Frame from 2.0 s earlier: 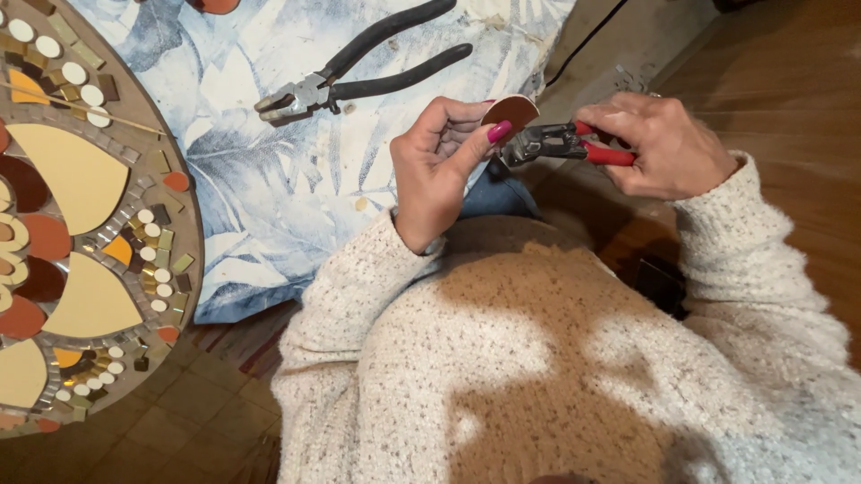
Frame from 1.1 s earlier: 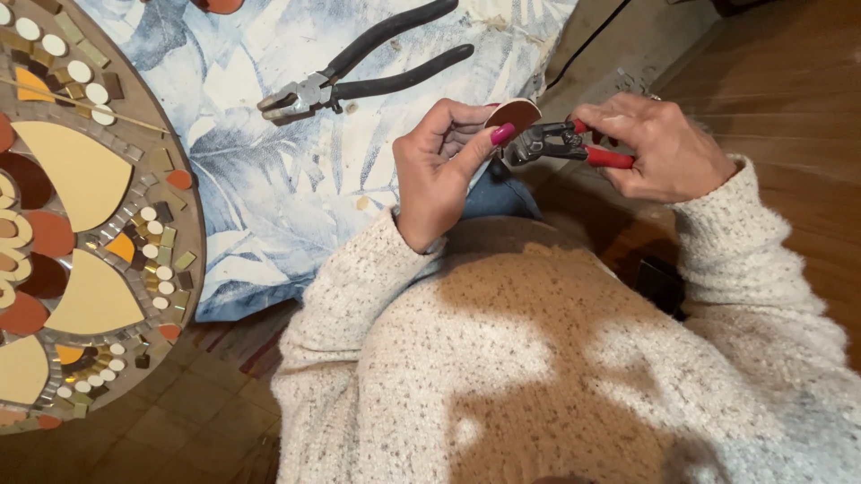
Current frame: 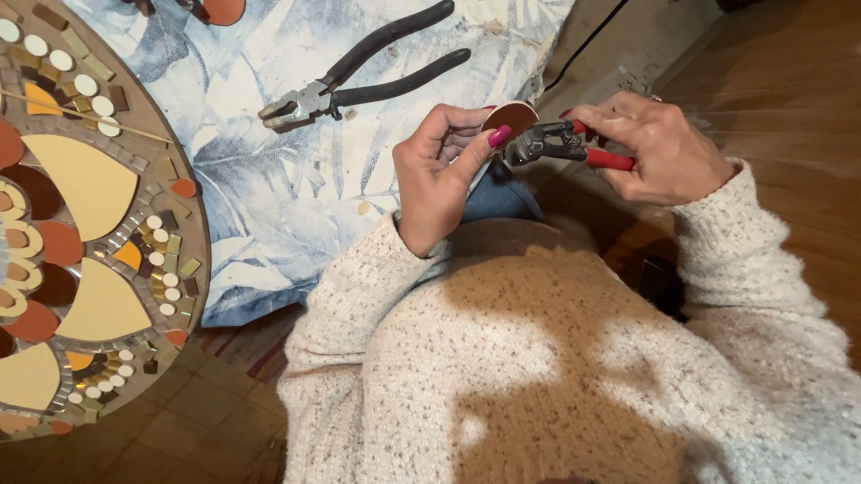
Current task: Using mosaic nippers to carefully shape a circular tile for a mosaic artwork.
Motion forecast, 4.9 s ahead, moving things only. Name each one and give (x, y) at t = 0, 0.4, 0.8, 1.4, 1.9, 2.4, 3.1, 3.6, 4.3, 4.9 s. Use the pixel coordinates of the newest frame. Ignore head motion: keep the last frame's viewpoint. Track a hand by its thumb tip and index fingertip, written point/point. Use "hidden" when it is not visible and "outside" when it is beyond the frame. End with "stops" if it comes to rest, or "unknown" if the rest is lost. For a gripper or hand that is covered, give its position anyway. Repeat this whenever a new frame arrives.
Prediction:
right hand: (610, 161)/(572, 110) (615, 159)/(579, 112) (610, 161)/(573, 108) (615, 157)/(578, 108) (612, 159)/(573, 107) (619, 154)/(583, 110) (607, 146)/(579, 100) (606, 152)/(578, 97) (603, 147)/(583, 95) (606, 145)/(583, 103)

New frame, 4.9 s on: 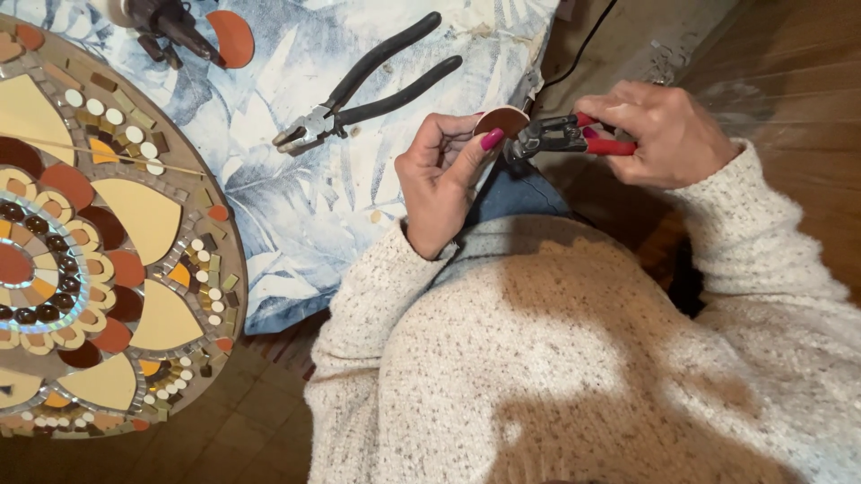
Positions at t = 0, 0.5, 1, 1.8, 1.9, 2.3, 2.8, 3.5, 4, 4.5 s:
brown rounded ceramic tile: (502, 124) (489, 124) (465, 124) (471, 123) (473, 126) (477, 130) (486, 131) (492, 133) stops
red-handled mosaic nippers: (565, 136) (578, 117) (590, 162) (698, 128) (666, 96) (565, 141) (563, 147) (562, 154) (565, 152) (567, 149)
left hand: (490, 137)/(485, 125) (491, 132)/(479, 93) (471, 130)/(456, 97) (477, 139)/(470, 99) (481, 140)/(473, 103) (484, 136)/(480, 115) (489, 133)/(489, 118) (493, 134)/(497, 115) stops
right hand: (610, 141)/(581, 102) (598, 153)/(589, 110) (568, 206)/(584, 182) (665, 183)/(671, 88) (636, 132)/(654, 89) (558, 169)/(555, 131) (554, 172)/(553, 133) (555, 174)/(548, 134) (564, 172)/(554, 134) (573, 167)/(557, 130)

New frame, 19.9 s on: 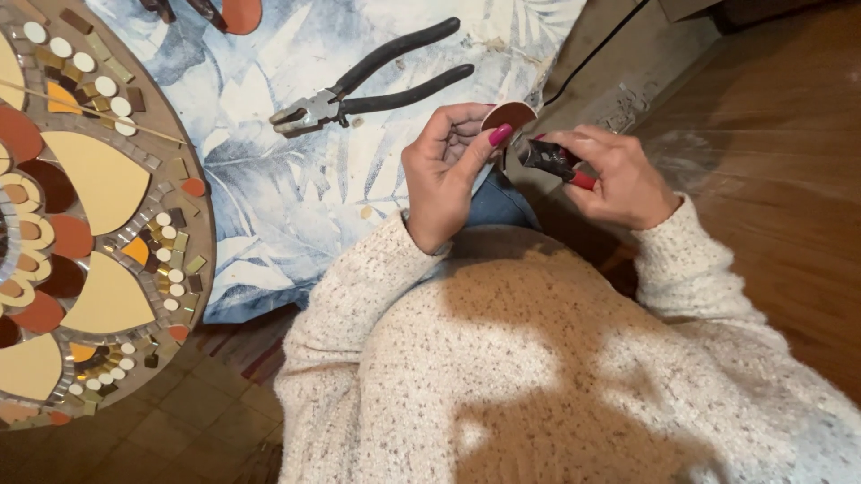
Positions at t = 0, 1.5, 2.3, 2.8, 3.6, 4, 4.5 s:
left hand: (503, 131)/(492, 103) (516, 136)/(507, 119) stops
right hand: (568, 180)/(546, 140) (563, 181)/(552, 145) (570, 181)/(554, 142) (573, 179)/(555, 145) (576, 181)/(561, 152) (568, 178)/(557, 143) (570, 178)/(559, 144)

